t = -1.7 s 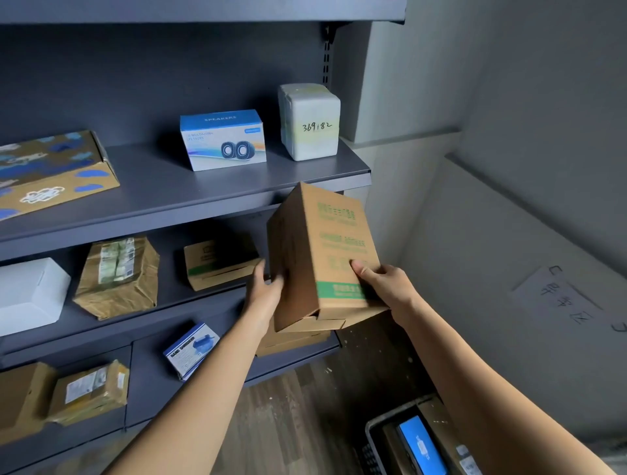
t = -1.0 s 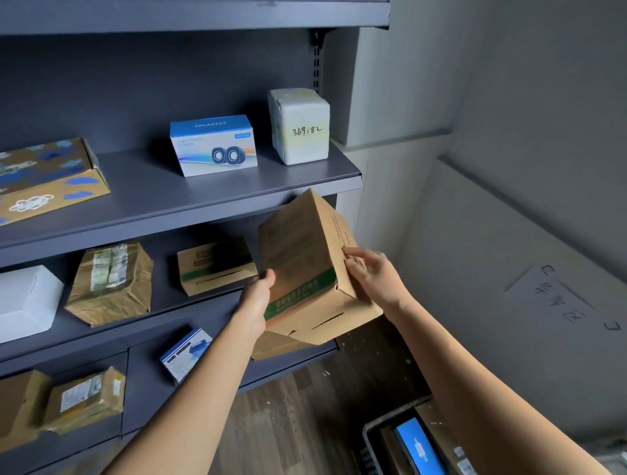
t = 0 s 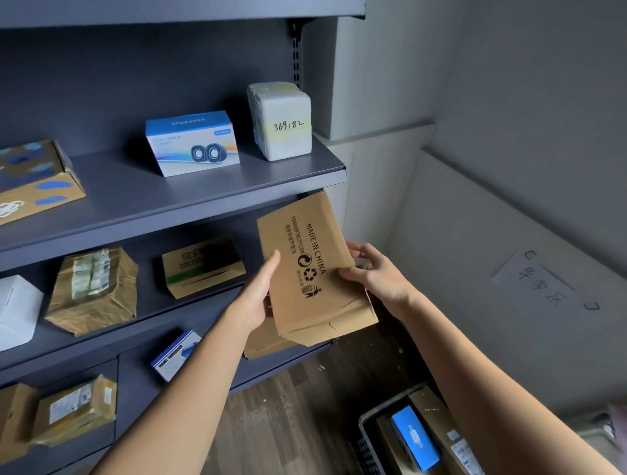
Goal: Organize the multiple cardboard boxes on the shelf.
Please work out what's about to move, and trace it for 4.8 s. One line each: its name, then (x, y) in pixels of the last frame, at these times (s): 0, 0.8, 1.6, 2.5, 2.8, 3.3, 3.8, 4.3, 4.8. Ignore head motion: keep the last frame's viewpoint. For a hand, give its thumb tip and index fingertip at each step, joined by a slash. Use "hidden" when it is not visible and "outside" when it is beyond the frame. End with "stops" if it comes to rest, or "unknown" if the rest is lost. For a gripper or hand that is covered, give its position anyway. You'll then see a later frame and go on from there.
large cardboard box with green stripe and green end: (313, 269) (314, 254) (306, 271) (306, 235) (296, 228) stops
left hand: (281, 250)/(293, 262) (288, 304)/(258, 267) (284, 263)/(271, 270) (284, 239)/(283, 252) (279, 235)/(275, 230) (231, 261)/(226, 257) (172, 284)/(173, 280) (161, 286)/(155, 277) (196, 283)/(184, 271)
right hand: (338, 271)/(338, 251) (342, 287)/(353, 265) (289, 259)/(304, 232) (322, 249)/(328, 241) (310, 244)/(304, 222) (259, 262)/(257, 246) (226, 270)/(236, 259) (224, 265)/(237, 261) (200, 271)/(227, 255)

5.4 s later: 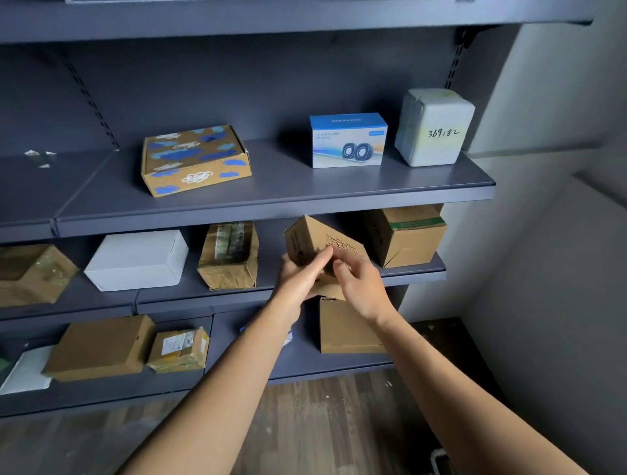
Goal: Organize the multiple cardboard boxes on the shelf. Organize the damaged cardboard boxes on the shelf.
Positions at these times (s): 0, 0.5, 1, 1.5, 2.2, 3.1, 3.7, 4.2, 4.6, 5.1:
small flat cardboard box with green stripe: (325, 251) (330, 256) (337, 251) (328, 255) (331, 263) (323, 263) (318, 267) (326, 259) (325, 249) (327, 250)
left hand: (330, 252)/(316, 251) (290, 255)/(295, 256) (321, 252)/(314, 243) (308, 242)/(308, 249) (291, 267)/(293, 259) (281, 289)/(275, 243) (276, 257)/(271, 262) (296, 262)/(296, 262) (298, 254)/(294, 246) (211, 258)/(214, 249)
right hand: (339, 264)/(322, 251) (370, 256)/(375, 260) (344, 256)/(369, 245) (341, 263)/(325, 257) (388, 251)/(385, 255) (354, 283)/(369, 246) (343, 258)/(357, 265) (352, 259)/(353, 254) (339, 264)/(342, 241) (257, 264)/(266, 255)

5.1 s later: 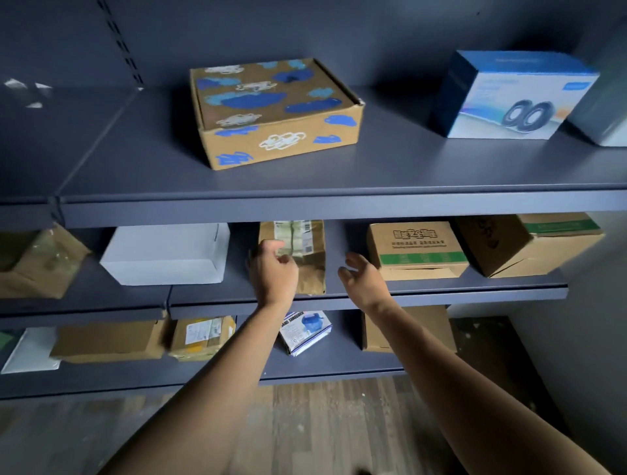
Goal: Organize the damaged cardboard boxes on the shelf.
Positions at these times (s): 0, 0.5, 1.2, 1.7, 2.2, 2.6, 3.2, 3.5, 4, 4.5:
crumpled taped parcel with shipping label: (294, 255) (283, 272) (312, 361) (312, 386) (270, 371) (285, 364) (283, 349) (302, 358) (304, 336) (259, 396)
left hand: (279, 259)/(282, 246) (264, 279)/(257, 274) (285, 378)/(268, 377) (242, 411)/(236, 402) (277, 458)/(233, 350) (276, 419)/(279, 395) (229, 374)/(241, 392) (235, 394)/(257, 371) (268, 365)/(256, 334) (256, 366)/(298, 396)
right hand: (341, 271)/(347, 256) (305, 269)/(309, 272) (354, 364)/(351, 371) (369, 441)/(362, 358) (330, 425)/(328, 370) (345, 372)/(344, 346) (352, 374)/(375, 338) (358, 384)/(334, 376) (309, 402)/(366, 332) (289, 410)/(305, 325)

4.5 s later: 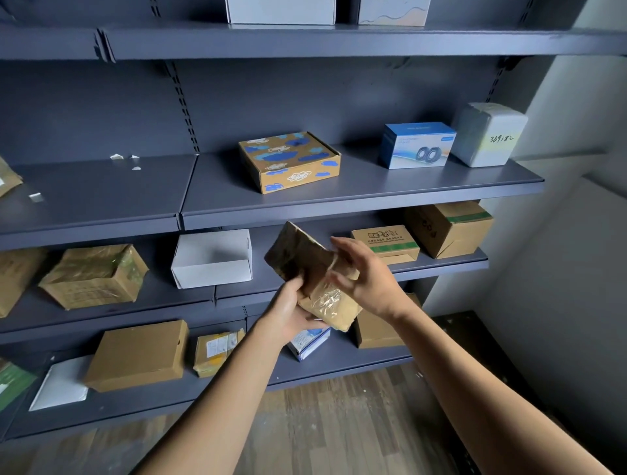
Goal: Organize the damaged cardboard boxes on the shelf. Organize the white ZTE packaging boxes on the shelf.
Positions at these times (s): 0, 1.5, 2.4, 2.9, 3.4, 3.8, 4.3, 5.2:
crumpled taped parcel with shipping label: (313, 276) (324, 267) (296, 280) (310, 257) (310, 249) (303, 244) stops
white ZTE box: (213, 259) (213, 259) (213, 259) (213, 259) (213, 259) (213, 259) (209, 260) (196, 272)
left hand: (307, 273)/(329, 283) (301, 287)/(307, 281) (262, 268)/(254, 279) (289, 261)/(289, 260) (295, 253)/(294, 249) (266, 261)/(269, 253) (172, 274)/(167, 265) (152, 277)/(147, 267)
right hand: (328, 275)/(330, 241) (342, 279)/(352, 258) (317, 287)/(320, 286) (324, 252)/(322, 256) (327, 253)/(327, 252) (288, 266)/(286, 257) (233, 271)/(248, 261) (227, 266)/(233, 270)

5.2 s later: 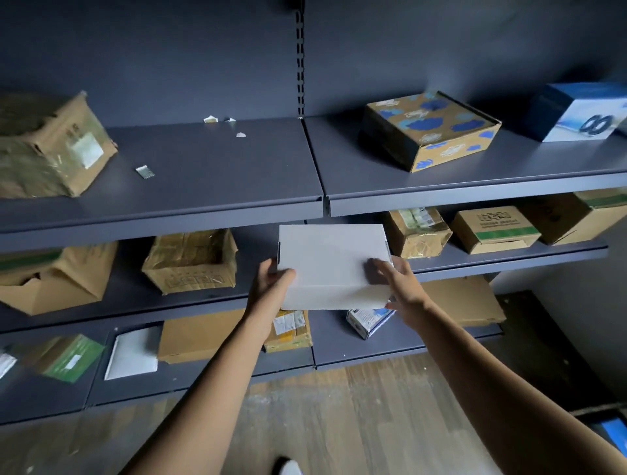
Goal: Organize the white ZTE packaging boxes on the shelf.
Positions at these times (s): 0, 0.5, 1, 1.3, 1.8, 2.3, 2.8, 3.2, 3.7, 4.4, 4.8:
white ZTE box: (334, 265) (355, 283) (356, 275) (347, 278) (356, 284) (367, 281) (368, 278) (360, 287) (357, 277) (353, 275) (360, 284)
left hand: (294, 272)/(284, 260) (312, 268)/(302, 269) (310, 253)/(270, 261) (353, 269)/(320, 282) (333, 250)/(330, 280) (325, 252)/(326, 282) (335, 266)/(332, 283) (309, 266)/(310, 290) (281, 249)/(282, 274) (319, 262)/(317, 285) (310, 252)/(323, 292)
right hand: (373, 260)/(376, 263) (425, 258)/(409, 281) (410, 277)/(407, 261) (384, 280)/(399, 274) (403, 255)/(390, 276) (407, 260)/(408, 285) (415, 255)/(422, 280) (445, 248)/(427, 285) (412, 273)/(406, 276) (427, 257)/(412, 271) (421, 256)/(404, 292)

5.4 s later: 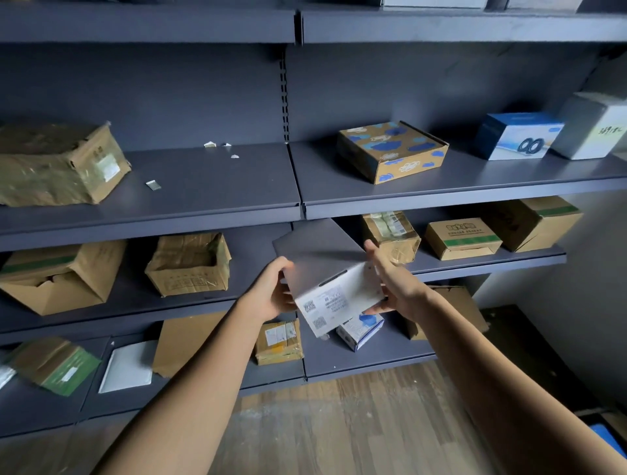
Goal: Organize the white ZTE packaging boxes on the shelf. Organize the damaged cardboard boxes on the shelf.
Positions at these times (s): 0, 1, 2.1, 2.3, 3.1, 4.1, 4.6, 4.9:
white ZTE box: (328, 276) (333, 292) (302, 287) (294, 277) (308, 250) (296, 250) stops
crumpled taped brown box with printed symbols: (188, 263) (188, 263) (188, 263) (188, 263) (188, 263) (184, 265) (174, 277) (167, 290)
left hand: (299, 266)/(294, 275) (281, 279)/(281, 289) (248, 260)/(249, 273) (242, 270)/(247, 274) (282, 266)/(284, 257) (153, 273)/(139, 266) (134, 255)/(134, 261) (113, 266)/(121, 273)
right hand: (362, 242)/(358, 262) (386, 255)/(390, 250) (357, 278)/(352, 292) (347, 259)/(338, 280) (332, 264)/(339, 246) (205, 279)/(216, 263) (198, 256)/(208, 265) (198, 258)/(207, 276)

